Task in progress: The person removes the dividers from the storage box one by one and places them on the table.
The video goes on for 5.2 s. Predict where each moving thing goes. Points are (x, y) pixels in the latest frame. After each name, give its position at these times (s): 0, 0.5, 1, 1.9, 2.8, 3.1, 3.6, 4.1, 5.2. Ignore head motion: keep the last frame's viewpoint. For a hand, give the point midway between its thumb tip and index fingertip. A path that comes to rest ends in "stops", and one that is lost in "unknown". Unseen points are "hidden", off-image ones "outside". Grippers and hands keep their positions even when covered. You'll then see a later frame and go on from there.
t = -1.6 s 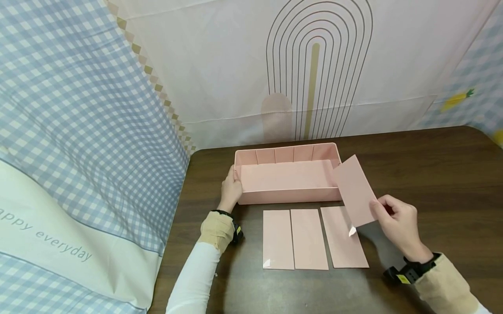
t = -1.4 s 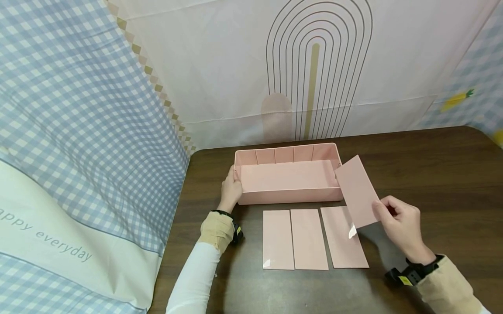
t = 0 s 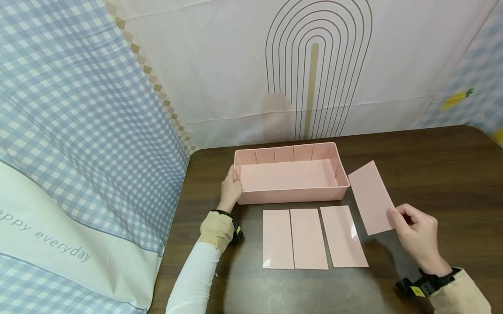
pink plastic divider: (372, 198) (375, 202) (375, 208) (374, 215) (373, 218) (373, 219) (374, 222) (375, 224) (377, 229)
right hand: (393, 215) (395, 218) (394, 221) (394, 225) (391, 229) (393, 230) (396, 235) (395, 238) (403, 247)

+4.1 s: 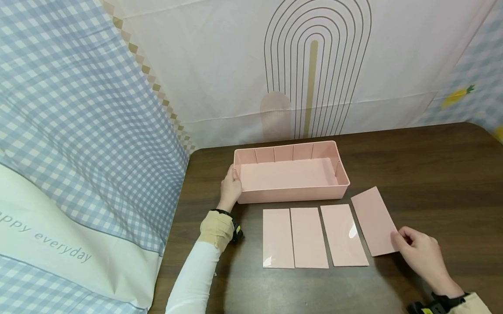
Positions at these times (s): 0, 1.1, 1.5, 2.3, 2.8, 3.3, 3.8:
right hand: (396, 236) (404, 245) stops

